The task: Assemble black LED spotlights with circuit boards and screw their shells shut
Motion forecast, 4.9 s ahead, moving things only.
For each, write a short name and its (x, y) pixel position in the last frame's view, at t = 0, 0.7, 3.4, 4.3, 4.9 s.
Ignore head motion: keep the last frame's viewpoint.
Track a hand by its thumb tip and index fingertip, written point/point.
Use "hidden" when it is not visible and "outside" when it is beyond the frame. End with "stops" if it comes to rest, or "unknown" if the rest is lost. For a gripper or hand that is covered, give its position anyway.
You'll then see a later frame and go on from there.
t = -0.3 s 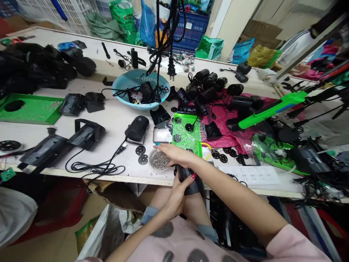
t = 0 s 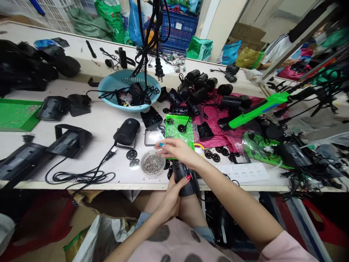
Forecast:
black LED spotlight with power cord: (184, 178) (184, 176) (194, 179) (190, 181) (189, 173)
green electric screwdriver: (258, 111) (280, 158) (285, 223) (304, 221) (286, 161)
left hand: (188, 177)/(183, 166) (186, 175)/(182, 168) (201, 181)/(196, 169) (197, 180)/(191, 173) (189, 171)/(184, 164)
right hand: (161, 145)/(158, 149) (255, 161)/(251, 142) (241, 212)/(220, 201) (269, 211)/(241, 198) (305, 170)/(264, 153)

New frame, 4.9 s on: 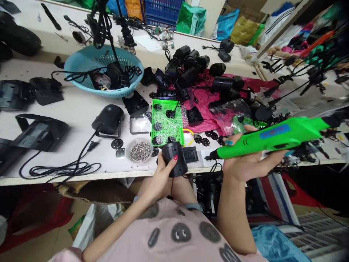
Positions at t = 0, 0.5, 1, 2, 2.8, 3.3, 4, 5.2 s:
black LED spotlight with power cord: (175, 159) (173, 168) (185, 163) (190, 154) (191, 155) (191, 155) (191, 155) (205, 168)
green electric screwdriver: (267, 140) (253, 90) stops
black U-shaped bracket: (139, 127) (139, 127) (139, 127) (139, 127) (139, 127) (133, 127) (197, 152) (211, 155)
left hand: (175, 156)/(172, 150) (165, 161)/(174, 162) (189, 163)/(182, 156) (193, 162)/(187, 147) (149, 136)/(152, 132) (131, 129)/(130, 133) (188, 159)/(186, 163) (203, 184)/(201, 151)
right hand: (285, 147)/(248, 134) (227, 154)/(246, 139) (198, 131)/(193, 127) (204, 129)/(199, 126) (214, 148)/(210, 143) (216, 156)/(209, 153) (217, 145)/(201, 139) (229, 179)/(228, 179)

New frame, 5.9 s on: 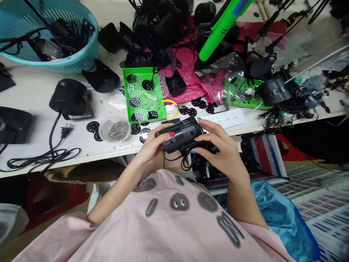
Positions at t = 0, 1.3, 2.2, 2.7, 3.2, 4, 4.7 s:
black LED spotlight with power cord: (181, 136) (172, 130) (161, 134) (163, 127) stops
green electric screwdriver: (225, 24) (225, 24) (225, 24) (225, 24) (225, 24) (225, 24) (276, 64)
black U-shaped bracket: (188, 147) (182, 126) (156, 125) (165, 116) (171, 117) (169, 118) (170, 120)
left hand: (174, 134)/(176, 126) (173, 145)/(169, 117) (156, 134)/(160, 132) (162, 125)/(163, 124) (166, 128)/(163, 124) (161, 127)/(164, 125) (163, 126)/(165, 124)
right hand: (195, 148)/(194, 142) (180, 139)/(171, 115) (167, 96)/(170, 96) (181, 110)/(180, 108) (174, 131)/(170, 131) (185, 114)/(188, 105) (276, 52)/(237, 54)

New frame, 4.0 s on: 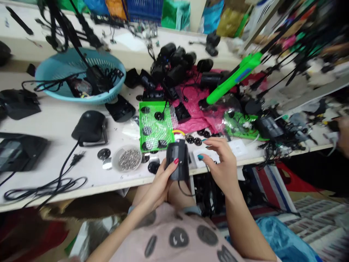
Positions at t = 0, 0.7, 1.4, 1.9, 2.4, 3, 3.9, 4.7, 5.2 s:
green electric screwdriver: (233, 79) (282, 145) (267, 175) (251, 178) (255, 173) (257, 166) (260, 165) (298, 193) (299, 190)
black U-shaped bracket: (182, 152) (183, 153) (184, 155) (183, 155) (177, 156) (170, 157) hidden hidden hidden
left hand: (177, 163)/(176, 158) (177, 160)/(176, 156) (179, 163)/(176, 158) (180, 165)/(174, 160) (172, 163)/(170, 150) (158, 158)/(161, 160) (186, 168)/(189, 166) (193, 171)/(190, 164) (192, 170)/(181, 154)
right hand: (200, 153)/(203, 145) (280, 138)/(251, 130) (253, 168)/(229, 156) (232, 172)/(211, 161) (258, 167)/(241, 148) (240, 160)/(232, 146) (244, 159)/(232, 144) (303, 192)/(265, 164) (302, 188)/(268, 162)

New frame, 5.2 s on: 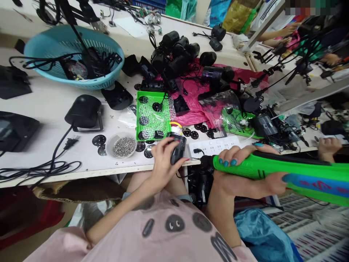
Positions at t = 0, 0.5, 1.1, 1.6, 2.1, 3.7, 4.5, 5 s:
black LED spotlight with power cord: (176, 148) (175, 155) (185, 157) (186, 159) (186, 158) (147, 205) (154, 201) (112, 220)
green electric screwdriver: (286, 172) (300, 180) (309, 209) (289, 194) hidden (262, 88) stops
black U-shaped bracket: hidden (180, 143) (174, 144) (173, 144) (173, 143) hidden (137, 201) hidden
left hand: (187, 158)/(177, 142) (178, 163)/(167, 155) (182, 168)/(181, 149) (182, 168)/(185, 151) (183, 167)/(183, 151) (136, 203)/(133, 201) (147, 201)/(150, 188) (86, 218)/(112, 206)
right hand: (289, 173)/(261, 149) (307, 179)/(275, 154) outside/(293, 179) (279, 199)/(250, 162) unknown

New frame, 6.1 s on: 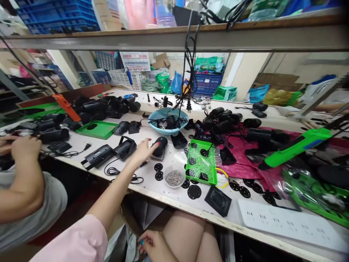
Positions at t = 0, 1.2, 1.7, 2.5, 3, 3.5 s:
black LED spotlight with power cord: (160, 147) (179, 157) (211, 201) (227, 242) (203, 230) (210, 232)
left hand: (159, 143)/(153, 141) (167, 154)/(183, 155) (206, 196)/(228, 191) (221, 230)/(248, 252) (210, 232)/(206, 215) (222, 228)/(208, 202)

